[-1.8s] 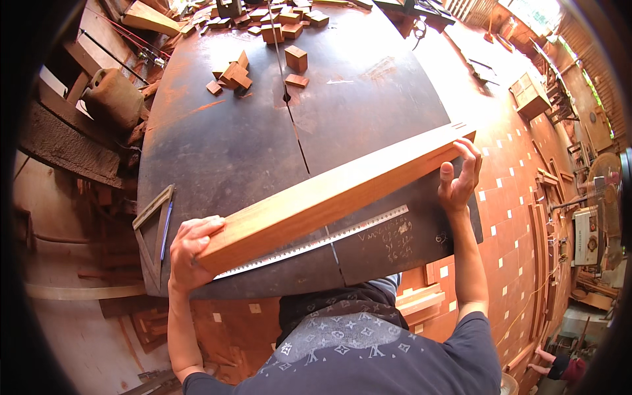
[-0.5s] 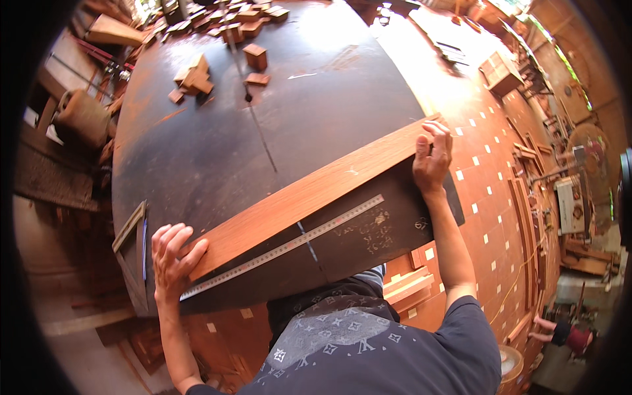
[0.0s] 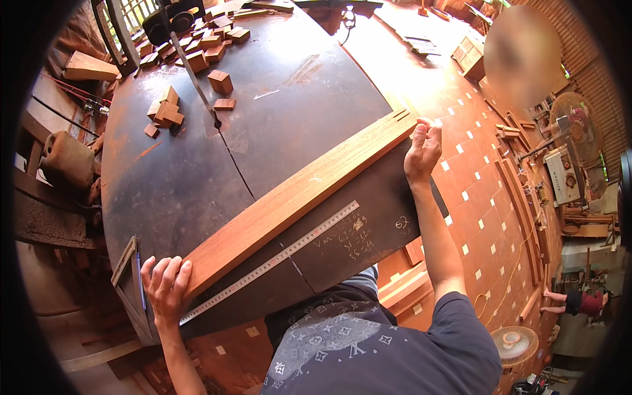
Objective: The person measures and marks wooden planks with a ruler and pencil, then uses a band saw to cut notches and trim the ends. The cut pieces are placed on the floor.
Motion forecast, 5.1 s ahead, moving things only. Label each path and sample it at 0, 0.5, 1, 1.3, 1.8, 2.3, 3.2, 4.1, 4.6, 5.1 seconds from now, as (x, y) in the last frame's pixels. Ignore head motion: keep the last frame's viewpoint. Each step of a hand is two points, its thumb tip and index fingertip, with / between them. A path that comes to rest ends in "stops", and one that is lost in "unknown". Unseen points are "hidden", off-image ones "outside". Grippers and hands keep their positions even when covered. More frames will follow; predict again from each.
long wooden plank with slotted ends: (299, 197) (286, 206) (273, 197) (246, 199) (285, 170) (280, 177) stops
long steel ruler: (275, 261) (275, 261) (275, 261) (275, 261) (275, 261) (275, 261) (275, 261) (240, 247) (197, 219) (198, 221)
blue pen: (141, 281) (141, 281) (141, 281) (141, 281) (141, 281) (140, 270) (280, 279) (310, 227) (281, 187) (283, 188)
left hand: (186, 273)/(187, 265) (192, 267)/(193, 256) (214, 253)/(211, 239) (208, 271)/(189, 240) (170, 245)/(173, 242) (146, 280)/(142, 277) (271, 305)/(269, 300) (214, 269)/(211, 263) (182, 232)/(181, 231) (186, 229)/(183, 230)
right hand: (421, 124)/(417, 130) (422, 120)/(420, 111) (368, 118)/(365, 105) (346, 142)/(346, 122) (339, 154)/(320, 122) (328, 189)/(311, 162) (289, 293)/(265, 282) (290, 218)/(289, 213) (256, 183)/(259, 178) (257, 184)/(260, 178)

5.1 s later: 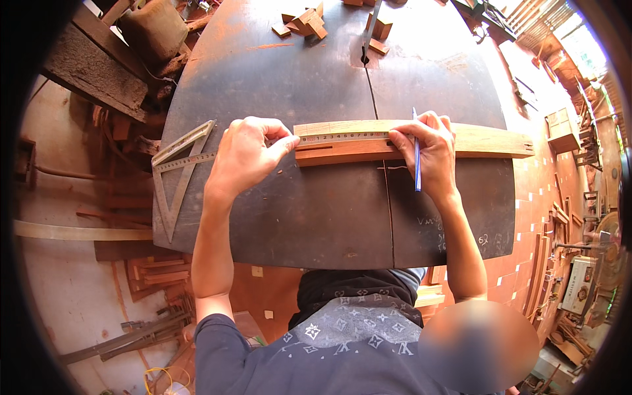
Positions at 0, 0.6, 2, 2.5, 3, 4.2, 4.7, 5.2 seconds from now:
long wooden plank with slotted ends: (410, 141) (410, 141) (410, 141) (410, 141) (425, 140) (298, 172) stops
long steel ruler: (301, 139) (299, 140) (297, 142) (296, 141) (179, 174) (280, 150) (365, 159) (372, 167)
blue pen: (417, 153) (419, 151) (362, 127) (361, 126) (490, 155) (338, 222) (493, 178) (493, 185)
left hand: (292, 141)/(284, 140) (293, 140)/(284, 143) (298, 141)/(287, 145) (298, 138)/(287, 141) (204, 188)/(178, 175) (255, 155)/(249, 155) (366, 158)/(360, 159) (358, 164)/(355, 167)
right hand: (391, 135)/(397, 132) (392, 134)/(398, 131) (324, 137)/(326, 138) (324, 134)/(327, 136) (466, 161)/(481, 125) (318, 221)/(322, 193) (480, 158)/(479, 151) (476, 162)/(473, 157)

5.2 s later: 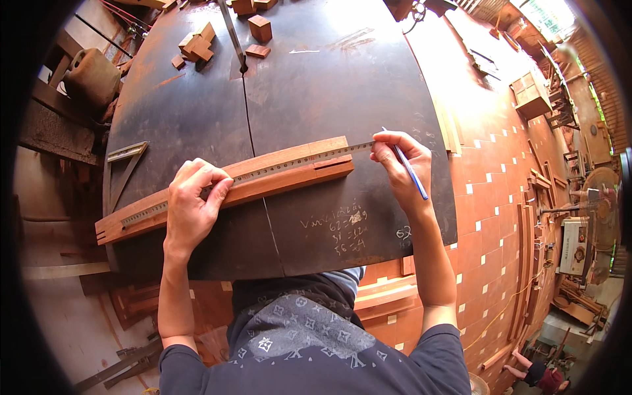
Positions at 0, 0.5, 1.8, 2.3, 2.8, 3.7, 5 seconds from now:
long steel ruler: (247, 177) (247, 178) (250, 179) (250, 178) (245, 190) (253, 221) (253, 221)
blue pen: (407, 166) (406, 167) (384, 156) (382, 156) (402, 158) (403, 187) (331, 264)
metal triangle square: (121, 170) (121, 170) (121, 170) (121, 170) (121, 170) (133, 166) (222, 245)
left hand: (225, 178)/(222, 182) (225, 179)/(221, 182) (227, 182)/(223, 184) (226, 182)/(222, 184) (228, 190)/(222, 192) (127, 159)/(130, 143) (212, 253)/(158, 244)
right hand: (376, 144)/(372, 138) (375, 144)/(372, 140) (345, 156)/(346, 156) (343, 157)/(345, 157) (365, 152)/(364, 151) (373, 163)/(365, 153) (296, 242)/(290, 244)

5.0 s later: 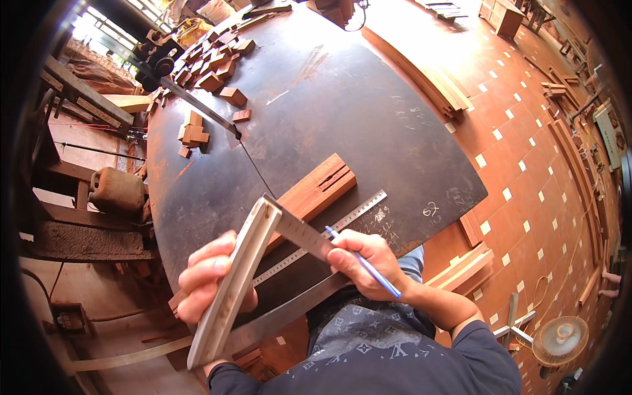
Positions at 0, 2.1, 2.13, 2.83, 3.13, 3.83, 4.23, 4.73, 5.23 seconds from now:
long wooden plank with slotted ends: (269, 232) (269, 232) (269, 232) (269, 232) (269, 232) (269, 232) (264, 239) (333, 185) (328, 189)
blue pen: (365, 264) (377, 180) (376, 179) (374, 178) (371, 178) (394, 175) (318, 187) (434, 109) (293, 215)
metal triangle square: (267, 276) (322, 211) (322, 211) (324, 207) (324, 207) (285, 218) (264, 278) (164, 307) (268, 278)
left hand: (253, 282)/(212, 286) (296, 188)/(294, 172) (296, 188)/(294, 172) (297, 185)/(294, 169) (297, 185)/(295, 169) (256, 199)/(257, 188) (241, 257)/(249, 257) (182, 273)/(199, 263) (244, 246)/(252, 224)
right hand: (326, 255)/(326, 260) (352, 172)/(351, 172) (351, 173)/(350, 173) (347, 176)/(350, 175) (346, 174)/(349, 175) (357, 164)/(351, 143) (314, 219)/(299, 182) (416, 134)/(407, 100) (274, 236)/(268, 218)

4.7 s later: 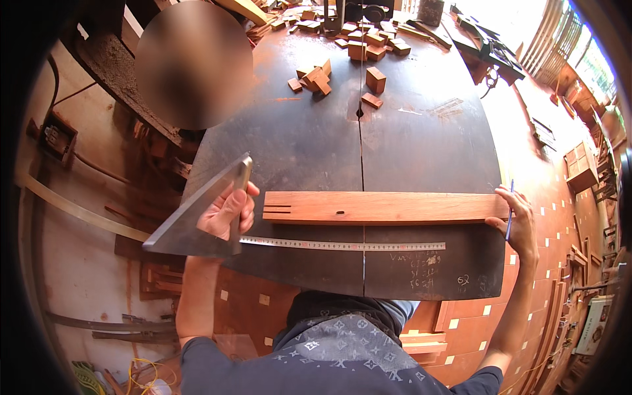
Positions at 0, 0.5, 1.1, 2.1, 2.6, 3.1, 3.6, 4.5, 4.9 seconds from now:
blue pen: (510, 212) (385, 218) (352, 182) (290, 165) (276, 175) (276, 172) (278, 170) (230, 186) (220, 183)
metal triangle square: (209, 212) (341, 253) (314, 221) (310, 229) (310, 229) (309, 228) (309, 228) (219, 196) (218, 198)
left hand: (242, 190)/(261, 192) (335, 212)/(348, 199) (291, 221)/(309, 229) (293, 220)/(306, 230) (294, 220)/(306, 230) (294, 220)/(306, 230) (293, 220)/(306, 230) (199, 200)/(208, 208) (206, 206)/(198, 204)
right hand: (486, 220)/(497, 192) (359, 221)/(362, 203) (338, 189)/(338, 176) (278, 193)/(287, 190) (276, 204)/(286, 198) (276, 203)/(286, 196) (277, 198)/(285, 193) (247, 199)/(259, 196) (232, 179)/(237, 181)

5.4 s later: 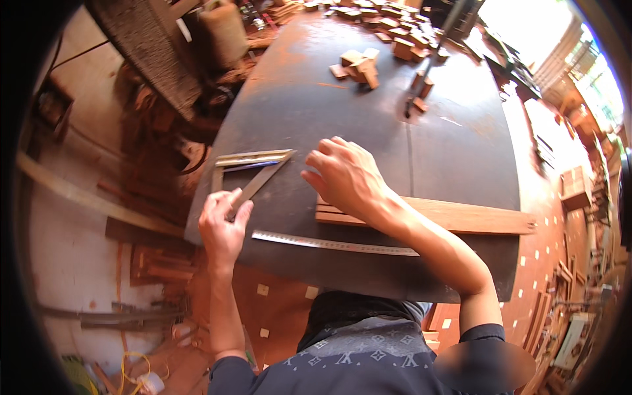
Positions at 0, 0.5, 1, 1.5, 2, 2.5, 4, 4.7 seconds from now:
long wooden plank with slotted ends: (434, 215) (433, 215) (473, 160) (470, 149) (467, 141) stops
left hand: (250, 206)/(239, 191) (317, 218)/(315, 209) (382, 143)/(381, 139) (381, 133)/(381, 129) (380, 125)/(380, 121) stops
right hand: (310, 174)/(317, 167) (433, 233)/(461, 199) (470, 176)/(489, 153) (457, 161)/(481, 144) (456, 153)/(479, 137) stops

